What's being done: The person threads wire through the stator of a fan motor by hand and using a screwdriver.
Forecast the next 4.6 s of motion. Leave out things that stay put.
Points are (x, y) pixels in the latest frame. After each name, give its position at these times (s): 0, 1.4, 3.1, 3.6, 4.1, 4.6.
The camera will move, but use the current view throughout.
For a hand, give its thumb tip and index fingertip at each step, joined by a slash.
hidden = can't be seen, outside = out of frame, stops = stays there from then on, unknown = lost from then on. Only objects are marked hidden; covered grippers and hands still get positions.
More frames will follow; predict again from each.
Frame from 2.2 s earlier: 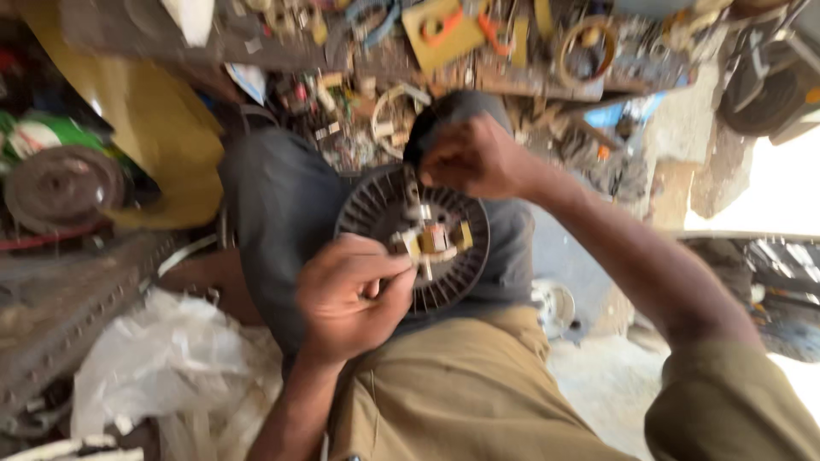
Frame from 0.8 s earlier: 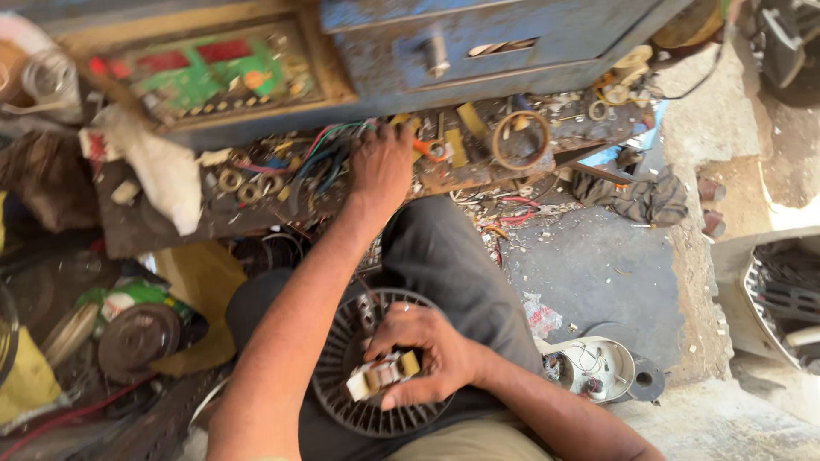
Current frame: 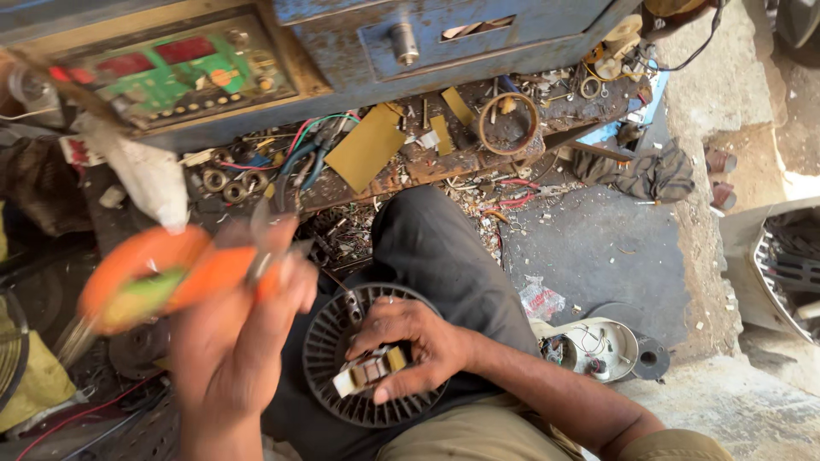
fan motor stator with shaft: (369, 371) (386, 355) (409, 358) (406, 342) (418, 361) (418, 361)
orange-handled scissors: (205, 269) (409, 130) (388, 179) stops
roll of tape: (507, 123) (509, 104) hidden hidden hidden hidden
left hand: (296, 286)/(297, 250) (384, 127)/(369, 108) (352, 360)/(344, 337) (341, 351)/(333, 330) (339, 443)/(311, 431) outside
right hand: (383, 402)/(356, 355) (487, 92)/(521, 74) unknown

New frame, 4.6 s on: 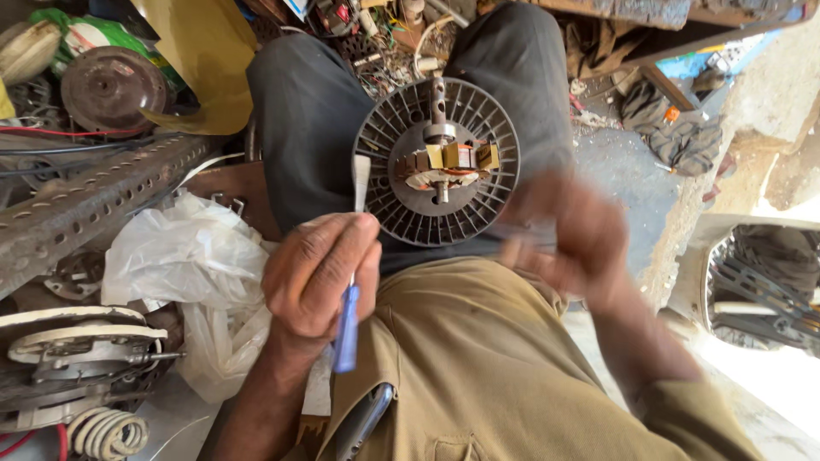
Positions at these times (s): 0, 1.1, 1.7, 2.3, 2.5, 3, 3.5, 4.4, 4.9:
fan motor stator with shaft: (445, 160) (442, 156) (439, 142) (439, 138) (434, 147) (446, 144) (468, 119) (477, 111) (444, 141)
blue-handled screwdriver: (352, 275) (449, 292) (450, 268) (487, 284) (461, 330) (456, 199) stops
thin copper wire: hidden hidden hidden hidden hidden hidden (416, 72) (456, 163) (495, 23)
left hand: (392, 244)/(383, 223) (457, 217)/(443, 197) (471, 220)/(476, 197) (492, 202)/(487, 170) (482, 254)/(464, 246) (435, 191)/(426, 171) (404, 92)/(400, 62) (455, 136)/(455, 121) (471, 94)/(459, 82)
right hand: (497, 256)/(499, 227) (460, 201)/(443, 140) (474, 168)/(476, 130) (480, 168)/(477, 133) (471, 173)/(471, 137) (478, 147)/(481, 123) (459, 82)/(421, 79) (502, 234)/(488, 212) (497, 159)/(495, 152)

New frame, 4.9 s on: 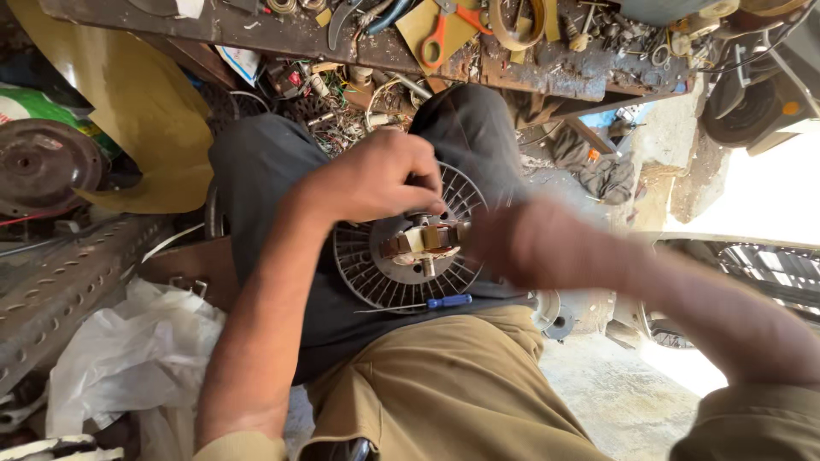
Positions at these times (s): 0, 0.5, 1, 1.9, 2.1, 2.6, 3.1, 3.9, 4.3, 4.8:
fan motor stator with shaft: (425, 241) (410, 187) (433, 228) (434, 233) (429, 232) (441, 222) (439, 226) (444, 222) (436, 231) (424, 238)
thin copper wire: (461, 141) (473, 188) (444, 122) (452, 164) (433, 136) (464, 152) (498, 169) (436, 181) (439, 123) (454, 205)
left hand: (446, 199)/(434, 188) (473, 228)/(483, 208) (428, 261)/(422, 253) (437, 192)/(417, 188) (428, 196)/(420, 189) (440, 194)/(420, 193) (416, 214)/(413, 205) (436, 255)/(431, 248) (440, 203)/(438, 196) (448, 194)/(438, 184)
right hand: (475, 254)/(471, 245) (517, 172)/(498, 185) (479, 55)/(475, 50) (460, 162)/(464, 166) (480, 282)/(478, 283) (475, 164)/(475, 168) (518, 158)/(515, 162) (446, 180)/(446, 180) (471, 283)/(489, 285) (476, 212)/(495, 216)

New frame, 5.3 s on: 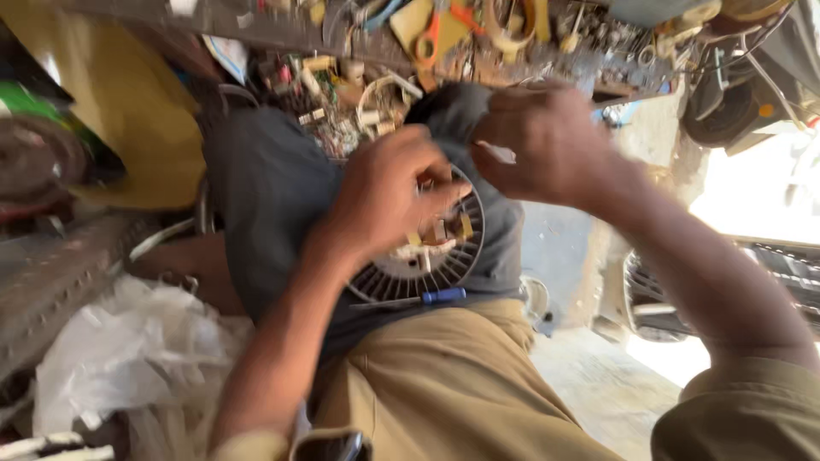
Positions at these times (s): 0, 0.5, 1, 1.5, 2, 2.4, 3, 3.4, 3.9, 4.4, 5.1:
fan motor stator with shaft: (433, 236) (457, 229) (457, 227) (428, 239) (444, 227) (431, 244) (441, 233) (436, 233) (454, 237) (425, 244) (433, 235)
thin copper wire: (465, 176) (469, 136) (473, 89) (465, 124) (448, 121) (462, 145) (485, 184) (518, 252) (455, 191) (447, 144) (466, 131)
left hand: (449, 206)/(433, 196) (455, 211)/(438, 210) (450, 260)/(444, 252) (432, 263)/(435, 249) (442, 237)/(438, 230) (459, 198)/(436, 189) (468, 157)/(457, 154) (484, 287)/(475, 286) (441, 248)/(434, 241) (441, 287)/(447, 276) (451, 289)/(459, 269)
right hand: (479, 175)/(474, 164) (465, 155)/(472, 162) (446, 173)/(445, 178) (471, 220)/(484, 227) (466, 283)/(469, 280) (480, 163)/(496, 168) (525, 171)/(517, 184) (540, 240)/(546, 234) (462, 162)/(464, 156) (464, 251)/(454, 246) (474, 244)/(478, 246)

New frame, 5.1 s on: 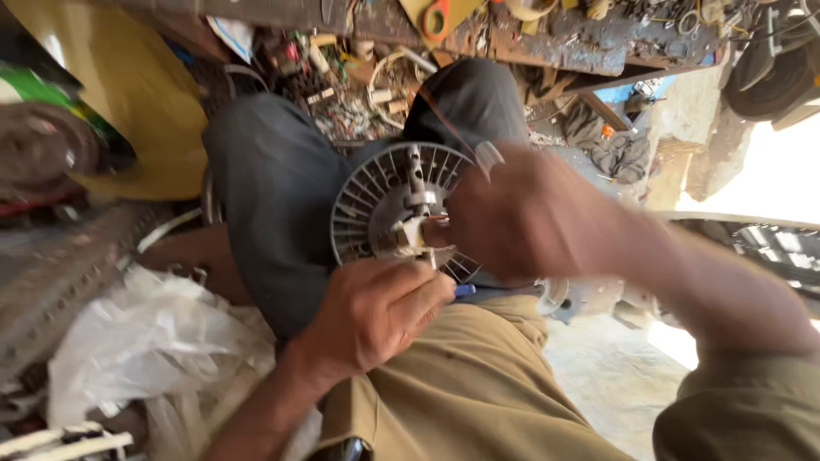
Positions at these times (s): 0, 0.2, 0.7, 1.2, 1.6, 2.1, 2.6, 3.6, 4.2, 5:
fan motor stator with shaft: (415, 234) (437, 236) (425, 231) (410, 224) (408, 217) (423, 236) (427, 232) (406, 230) (422, 223) (415, 240)
thin copper wire: (443, 120) (436, 140) (418, 188) (429, 97) (445, 198) hidden hidden (397, 131) (410, 118) (448, 108)
left hand: (437, 291)/(444, 270) (422, 223)/(408, 217) (436, 272)/(424, 266) (435, 280)/(447, 263) (436, 169)/(424, 157) (444, 198)/(424, 192) (413, 243)/(404, 232) (429, 279)/(426, 263) (440, 288)/(439, 271) (427, 280)/(424, 267)
right hand: (459, 242)/(464, 243) (458, 143)/(448, 138) (417, 165)/(410, 169) (452, 251)/(457, 244) (467, 214)/(480, 211) (481, 143)/(468, 134) (429, 141)/(425, 146) (456, 264)/(449, 260) (462, 276)/(467, 271) (443, 215)/(441, 219)

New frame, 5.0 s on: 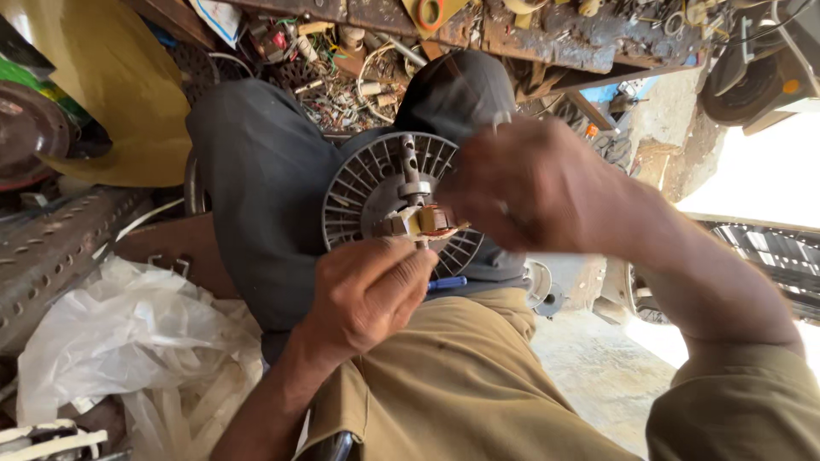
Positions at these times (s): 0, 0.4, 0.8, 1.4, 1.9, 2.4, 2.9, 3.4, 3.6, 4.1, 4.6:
fan motor stator with shaft: (422, 222) (428, 227) (433, 220) (434, 210) (412, 225) (428, 212) (416, 214) (409, 224) (412, 211) (413, 218) (408, 222)
thin copper wire: (464, 87) (447, 129) (431, 167) (422, 159) (441, 100) (416, 105) (410, 102) (423, 94) (429, 91) (400, 109) (437, 97)
left hand: (433, 263)/(431, 249) (458, 174)/(445, 164) (420, 240)/(411, 237) (428, 252)/(422, 252) (441, 271)/(434, 258) (435, 234)/(437, 217) (424, 176)/(415, 169) (436, 176)/(422, 164) (430, 262)/(427, 248) (418, 194)/(411, 185) (432, 174)/(418, 168)
right hand: (453, 197)/(449, 201) (480, 185)/(488, 177) (431, 139)/(419, 144) (425, 143)/(417, 136) (444, 207)/(435, 205) (465, 268)/(470, 268) (453, 274)/(464, 270) (462, 196)/(467, 194) (462, 258)/(445, 253) (443, 276)/(462, 272) (468, 242)/(466, 239)

